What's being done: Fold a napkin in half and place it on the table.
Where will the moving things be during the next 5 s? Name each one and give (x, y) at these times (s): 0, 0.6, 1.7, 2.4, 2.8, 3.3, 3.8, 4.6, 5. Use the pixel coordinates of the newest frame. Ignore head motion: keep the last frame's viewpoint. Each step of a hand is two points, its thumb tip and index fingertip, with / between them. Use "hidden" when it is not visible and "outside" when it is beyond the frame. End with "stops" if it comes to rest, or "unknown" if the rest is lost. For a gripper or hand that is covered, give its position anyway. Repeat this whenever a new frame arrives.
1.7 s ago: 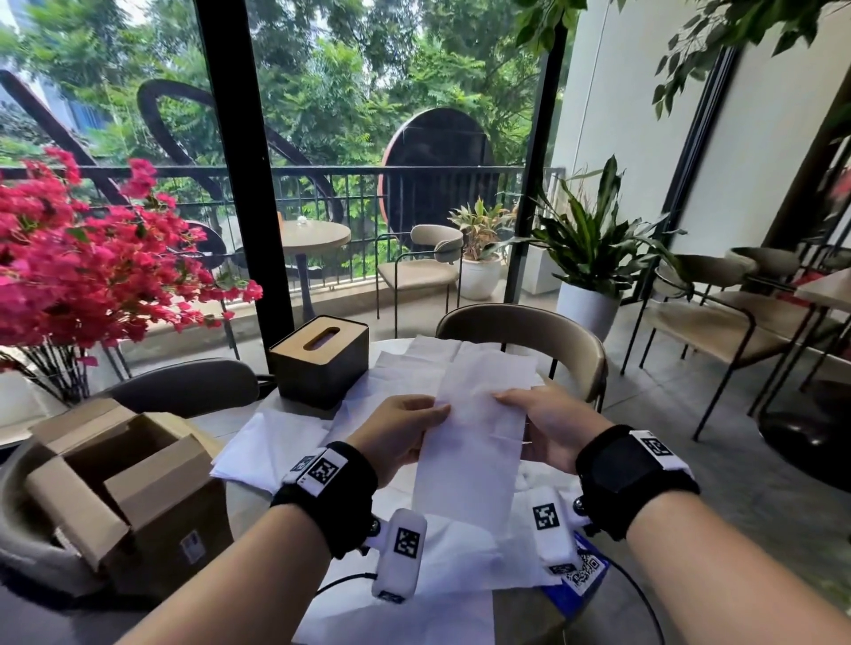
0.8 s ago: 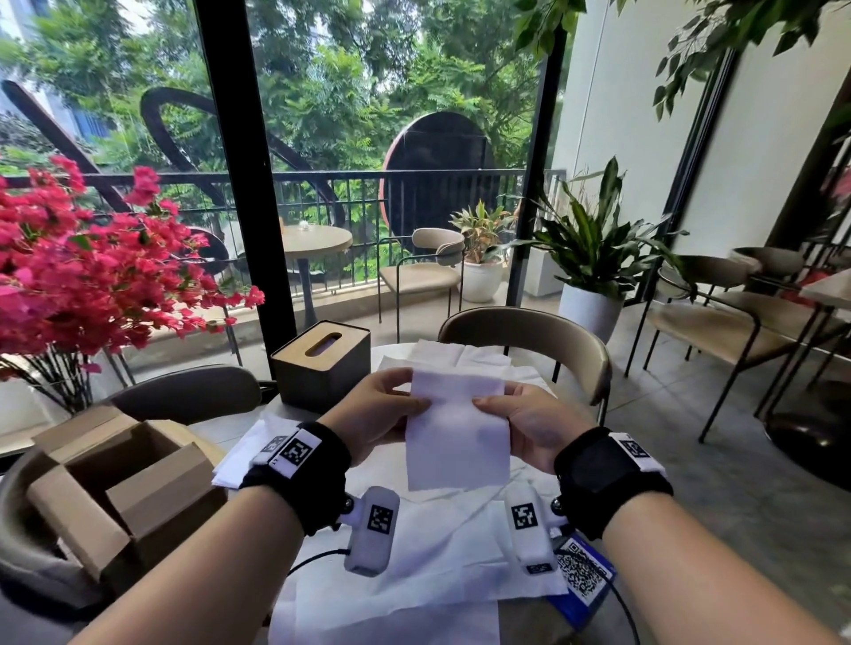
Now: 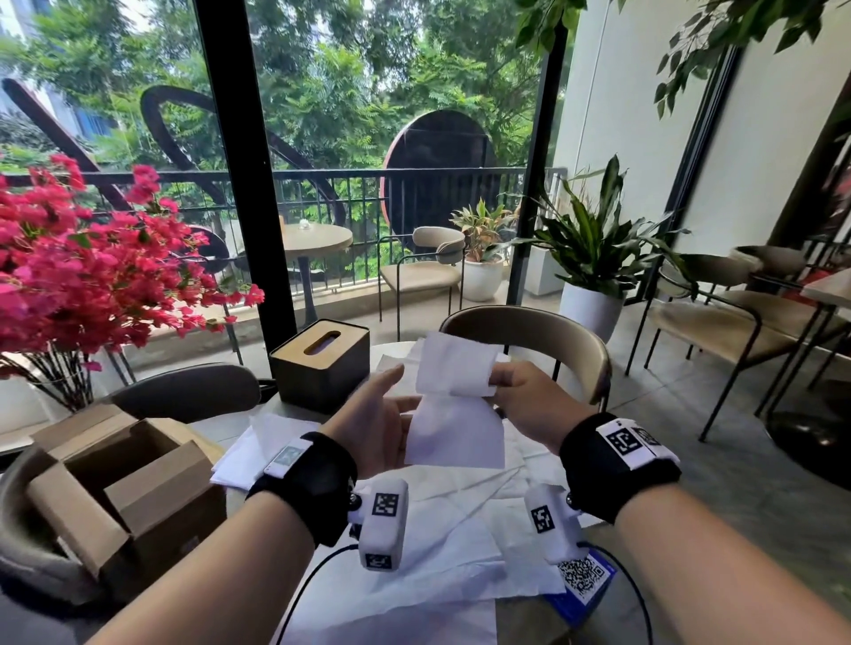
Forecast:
white paper napkin: (456, 402) (456, 439) (305, 437) (273, 452) (289, 452) (276, 446) (259, 438) stops
white paper napkin: hidden hidden (408, 504) (408, 504) (408, 504) (408, 504) (408, 504) (430, 417) (439, 408)
left hand: (407, 368)/(443, 408) (443, 411)/(450, 412) (299, 419)/(294, 430) (272, 443)/(246, 434) (297, 447)/(265, 431) (378, 426)/(365, 414) (377, 446)/(370, 442) (432, 385)/(429, 400) (419, 368)/(419, 384)
right hand: (480, 397)/(459, 394) (491, 410)/(457, 413) (428, 417)/(426, 430) (457, 417)/(454, 435) (452, 420)/(451, 438) (476, 423)/(475, 440) (500, 422)/(500, 441) (408, 470)/(455, 360) (456, 405)/(462, 421)

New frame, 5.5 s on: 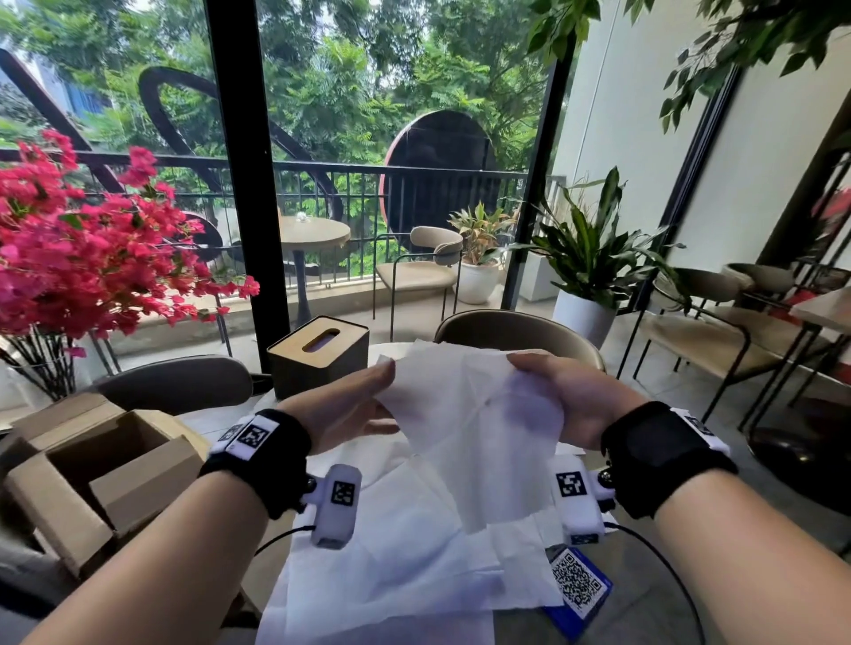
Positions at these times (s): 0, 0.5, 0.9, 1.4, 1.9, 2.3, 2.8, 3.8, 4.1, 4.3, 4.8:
white paper napkin: (479, 426) (480, 429) (482, 438) (469, 424) (434, 444) (462, 440) (471, 431) (468, 412) (461, 418) (451, 427) (308, 434)
left hand: (406, 361)/(427, 378) (410, 385)/(418, 378) (433, 425)/(421, 375) (429, 392)/(421, 391) (434, 371)/(427, 376) (437, 371)/(437, 370) (452, 412)/(449, 411) (412, 376)/(433, 391) (430, 390)/(438, 389) (424, 396)/(431, 397) (303, 414)/(298, 422)
right hand: (508, 361)/(496, 370) (536, 378)/(517, 393) (538, 373)/(515, 390) (525, 376)/(530, 387) (457, 423)/(438, 411) (470, 371)/(464, 386) (481, 372)/(471, 388) (473, 362)/(474, 383) (475, 372)/(468, 388) (464, 387)/(454, 397) (407, 416)/(413, 416)

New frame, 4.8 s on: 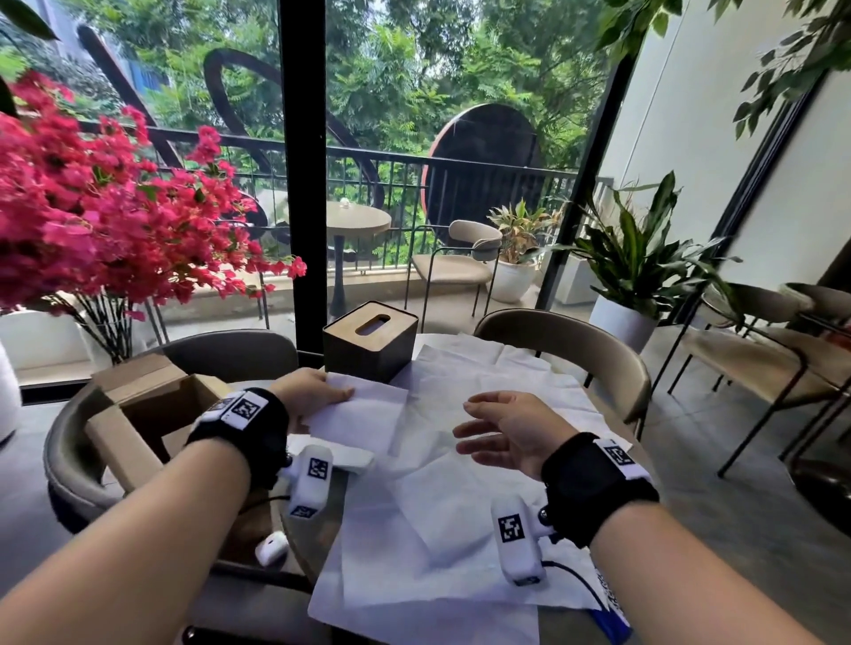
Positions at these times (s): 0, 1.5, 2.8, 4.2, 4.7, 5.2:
white paper napkin: (359, 414) (396, 432) stops
white paper napkin: (445, 499) (445, 499) (504, 468) (479, 430) (490, 416) (520, 422)
left hand: (357, 394)/(351, 402) (444, 451)/(436, 455) (472, 422)/(445, 405) (452, 376)/(462, 387) (491, 368)/(492, 382) (514, 371)/(524, 424)
right hand: (464, 406)/(467, 408) (546, 455)/(546, 458) (586, 385)/(587, 395) (562, 427)/(556, 423) (508, 430)/(518, 441) (545, 388)/(534, 390)

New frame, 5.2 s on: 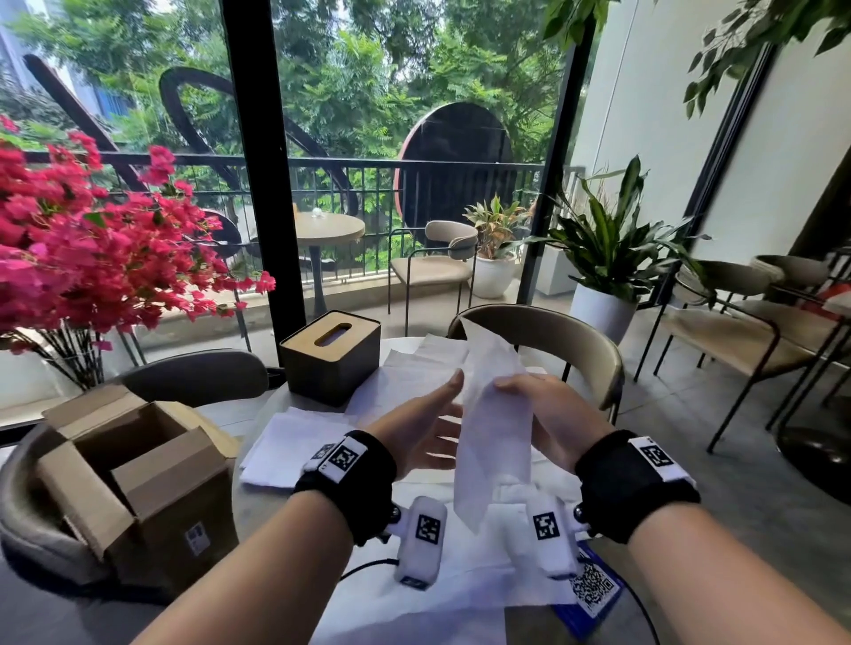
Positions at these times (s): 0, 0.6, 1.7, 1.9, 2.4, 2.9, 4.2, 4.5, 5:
white paper napkin: (489, 419) (502, 456) (533, 475) (554, 477) (554, 440) (497, 433) (477, 423) (472, 432) (461, 421)
left hand: (462, 370)/(480, 422) (490, 416)/(491, 409) (474, 386)/(502, 421) (539, 417)/(541, 401) (508, 397)/(515, 391) (450, 362)/(454, 373) (424, 371)/(411, 341) (421, 393)/(416, 386) (407, 376)/(394, 379)
right hand: (495, 384)/(487, 387) (521, 418)/(511, 423) (563, 377)/(526, 385) (555, 385)/(523, 409) (549, 393)/(530, 407) (562, 426)/(531, 408) (554, 393)/(542, 379) (536, 402)/(533, 398) (540, 412)/(533, 375)

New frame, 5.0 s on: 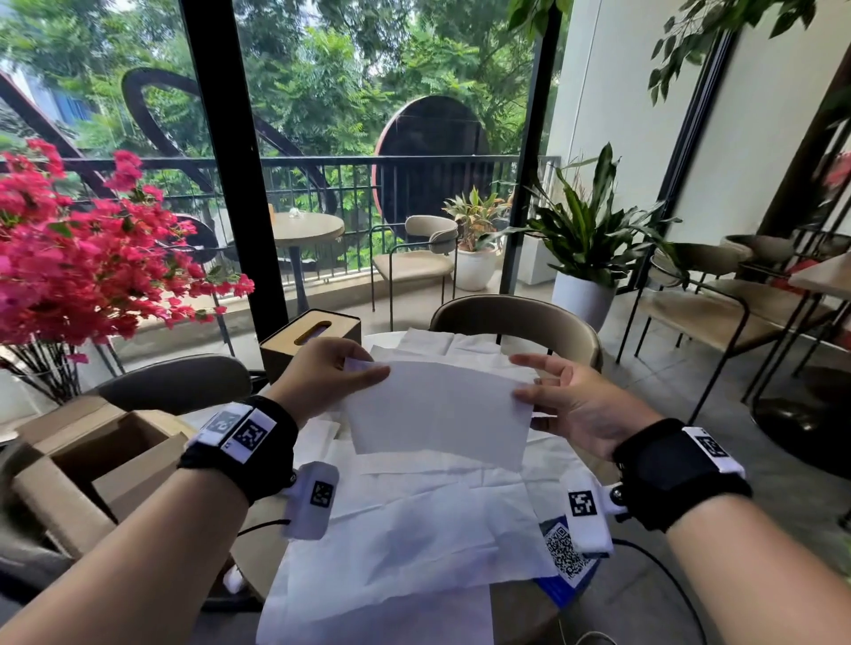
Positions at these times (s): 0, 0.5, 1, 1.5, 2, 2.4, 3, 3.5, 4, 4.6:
white paper napkin: (440, 410) (400, 398) (375, 429) (407, 422) (439, 397) (439, 409) (300, 433) (253, 448) (264, 448) (264, 448)
left hand: (386, 369)/(373, 373) (411, 355)/(382, 364) (388, 388)/(376, 379) (401, 363)/(374, 358) (411, 353)/(400, 359) (408, 377)/(430, 396) (320, 398)/(322, 412) (270, 417)/(257, 432) (285, 421)/(256, 395) (454, 482)/(442, 446)
right hand: (514, 395)/(508, 361) (455, 386)/(468, 366) (398, 427)/(400, 418) (416, 398)/(417, 414) (455, 366)/(433, 359) (457, 368)/(430, 360) (394, 416)/(390, 418) (437, 424)/(440, 432) (460, 431)/(460, 439) (501, 450)/(494, 454)

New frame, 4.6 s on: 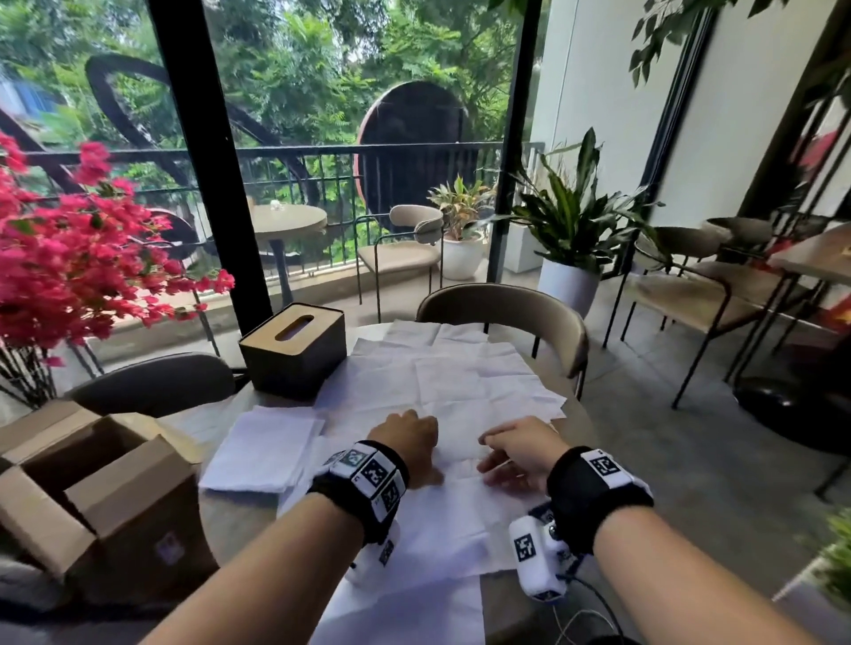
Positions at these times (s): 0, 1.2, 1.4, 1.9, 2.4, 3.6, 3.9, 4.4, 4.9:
white paper napkin: (459, 446) (420, 398) (398, 389) (411, 423) (414, 416) (474, 457) (474, 429) (410, 405) (413, 417)
left hand: (442, 474)/(430, 437) (385, 339)/(406, 353) (365, 329)/(385, 350) (360, 365)/(366, 340) (387, 357)/(388, 325) (442, 435)/(438, 411) (443, 400)/(426, 401) (412, 369)/(404, 393) (376, 392)/(392, 391)
right hand: (489, 440)/(482, 444) (468, 355)/(494, 304) (452, 349)/(450, 322) (459, 347)/(440, 326) (472, 350)/(464, 355) (454, 405)/(465, 412) (475, 387)/(500, 395) (429, 394)/(420, 408) (428, 368)/(418, 387)

